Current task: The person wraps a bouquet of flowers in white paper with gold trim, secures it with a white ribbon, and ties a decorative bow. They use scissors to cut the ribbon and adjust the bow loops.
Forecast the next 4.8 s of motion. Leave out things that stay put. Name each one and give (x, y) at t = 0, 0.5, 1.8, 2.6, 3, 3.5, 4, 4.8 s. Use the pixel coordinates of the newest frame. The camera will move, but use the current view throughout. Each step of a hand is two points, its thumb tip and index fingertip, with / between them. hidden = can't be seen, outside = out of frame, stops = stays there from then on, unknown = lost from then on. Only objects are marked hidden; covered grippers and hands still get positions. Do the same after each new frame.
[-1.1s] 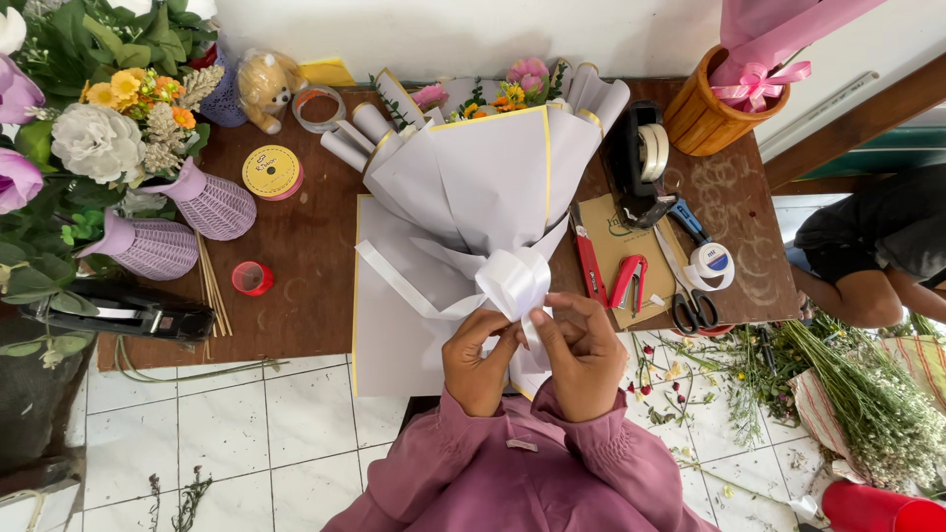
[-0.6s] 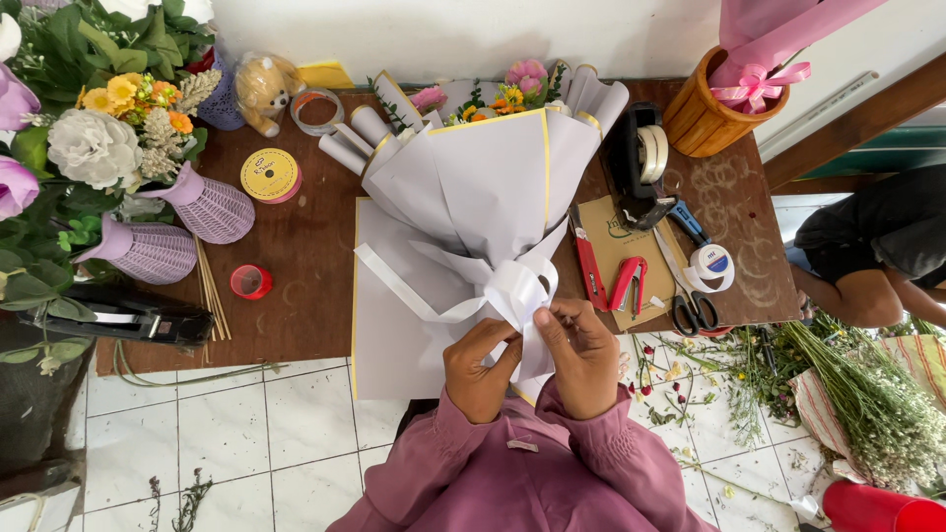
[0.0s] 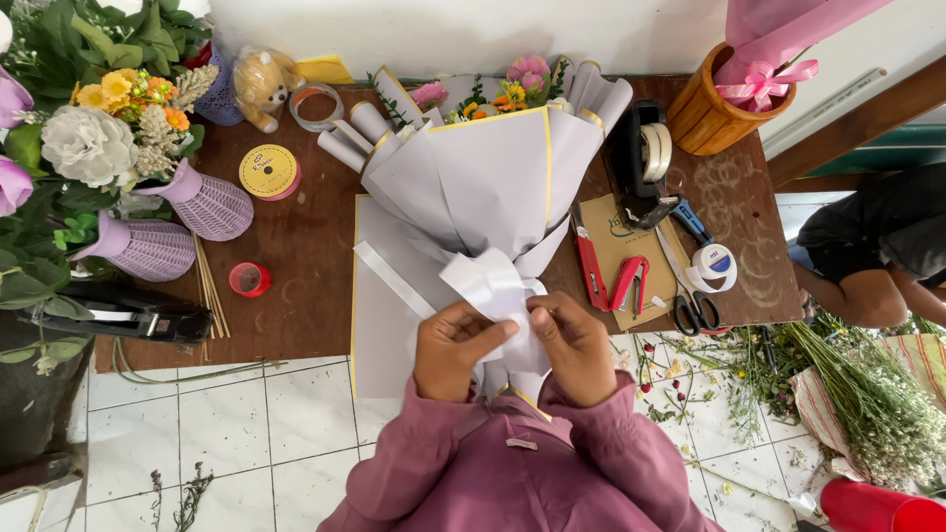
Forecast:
white satin ribbon bow: (497, 296) (402, 279) (431, 290) (368, 265) (457, 279) (487, 294) (472, 298) (492, 277)
left hand: (515, 328)/(504, 315) (399, 278)/(380, 264) (428, 291)/(412, 268) (361, 261)/(341, 240) (468, 279)/(442, 262) (489, 296)/(467, 277) (471, 303)/(440, 281) (493, 276)/(462, 262)
right hand: (533, 308)/(523, 313) (595, 392)/(574, 396) (545, 352)/(553, 335) (602, 337)/(590, 326) (574, 289)/(514, 286) (543, 302)/(524, 296) (611, 290)/(611, 297) (504, 309)/(495, 296)

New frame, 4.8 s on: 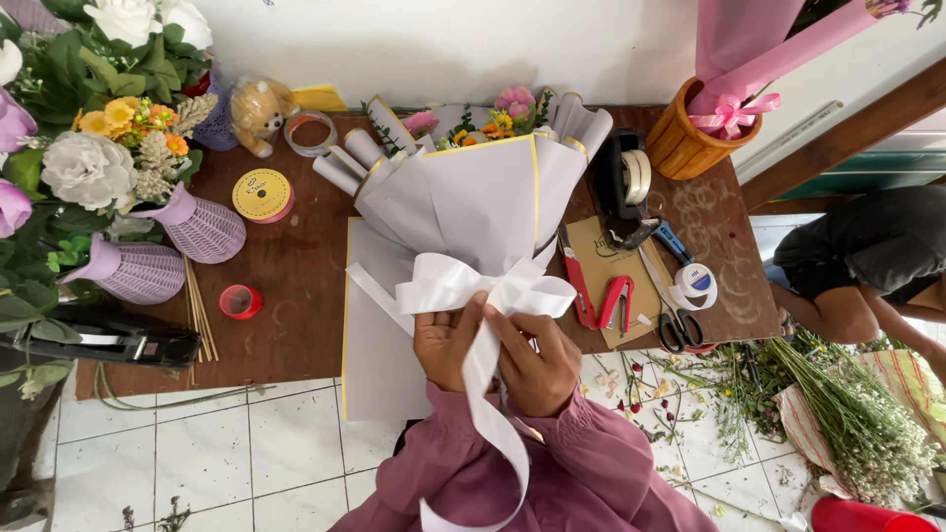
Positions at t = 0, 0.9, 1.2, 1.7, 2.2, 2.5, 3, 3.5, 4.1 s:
white satin ribbon bow: (485, 294) (483, 296) (478, 299) (504, 318) (520, 337) (523, 330) (512, 334) (513, 330) (509, 327)
left hand: (485, 294)/(455, 280) (474, 311)/(470, 293) (471, 303)/(474, 299) (517, 321)/(494, 325) (459, 338)/(498, 323) (515, 357)/(509, 326) (494, 328)/(486, 313) (485, 317)/(478, 310) (494, 326)/(479, 295)
right hand: (497, 325)/(488, 312) (517, 331)/(494, 293) (496, 346)/(493, 298) (512, 325)/(506, 324) (522, 345)/(523, 341) (520, 357)/(521, 353) (513, 369)/(511, 357) (504, 359)/(508, 344) (507, 359)/(509, 344)

